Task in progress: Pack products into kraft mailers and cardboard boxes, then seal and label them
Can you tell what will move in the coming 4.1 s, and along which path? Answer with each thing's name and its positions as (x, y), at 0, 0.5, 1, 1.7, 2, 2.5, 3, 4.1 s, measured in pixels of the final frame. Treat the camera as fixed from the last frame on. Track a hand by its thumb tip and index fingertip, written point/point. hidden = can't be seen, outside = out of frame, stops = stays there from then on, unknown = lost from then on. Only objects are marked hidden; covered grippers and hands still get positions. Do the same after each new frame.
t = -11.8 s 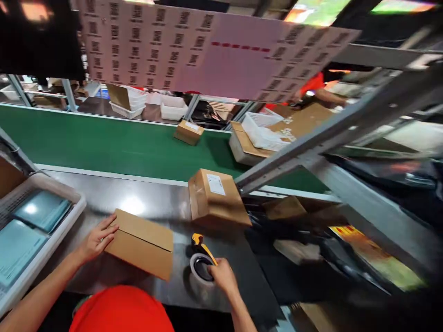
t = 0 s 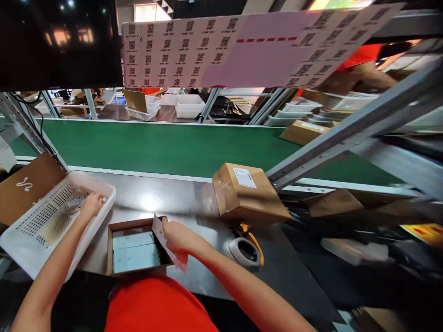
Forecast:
small brown cardboard box: (138, 247) (138, 247) (140, 246) (140, 246) (140, 243) (136, 250) (168, 242) hidden
yellow tape dispenser with tape roll: (246, 248) (246, 248) (246, 248) (246, 248) (246, 248) (260, 247) hidden (169, 236)
small white item: (101, 199) (97, 190) (154, 234) hidden hidden hidden hidden hidden
left hand: (103, 194)/(106, 194) (101, 190)/(100, 188) (147, 235)/(151, 230) (133, 267)/(118, 242) (143, 263)/(136, 248) (119, 256)/(129, 245) (149, 229)/(155, 227) unknown

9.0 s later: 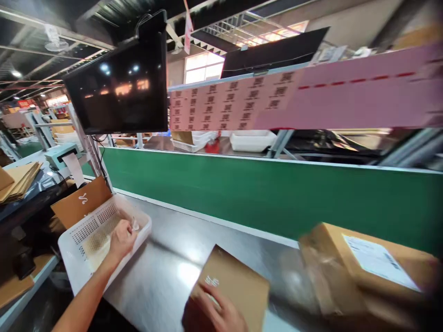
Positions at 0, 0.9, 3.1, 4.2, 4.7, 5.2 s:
white shipping label: (132, 226) (218, 326) (209, 326) outside (236, 318) (235, 301)
label backing paper: hidden hidden hidden hidden (160, 312) (174, 318)
left hand: (131, 235)/(132, 238) (210, 316)/(197, 282) (218, 315)/(211, 325) outside (156, 294)/(154, 300) (175, 318)/(164, 317)

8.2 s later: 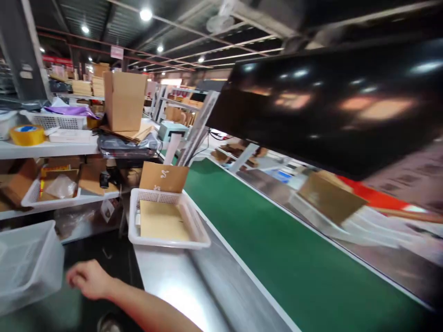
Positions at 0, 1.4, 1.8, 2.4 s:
white perforated plastic basket: (167, 220) (168, 222) (161, 228) (161, 228)
flat kraft mailer: (163, 221) (163, 221) (167, 230) (176, 212)

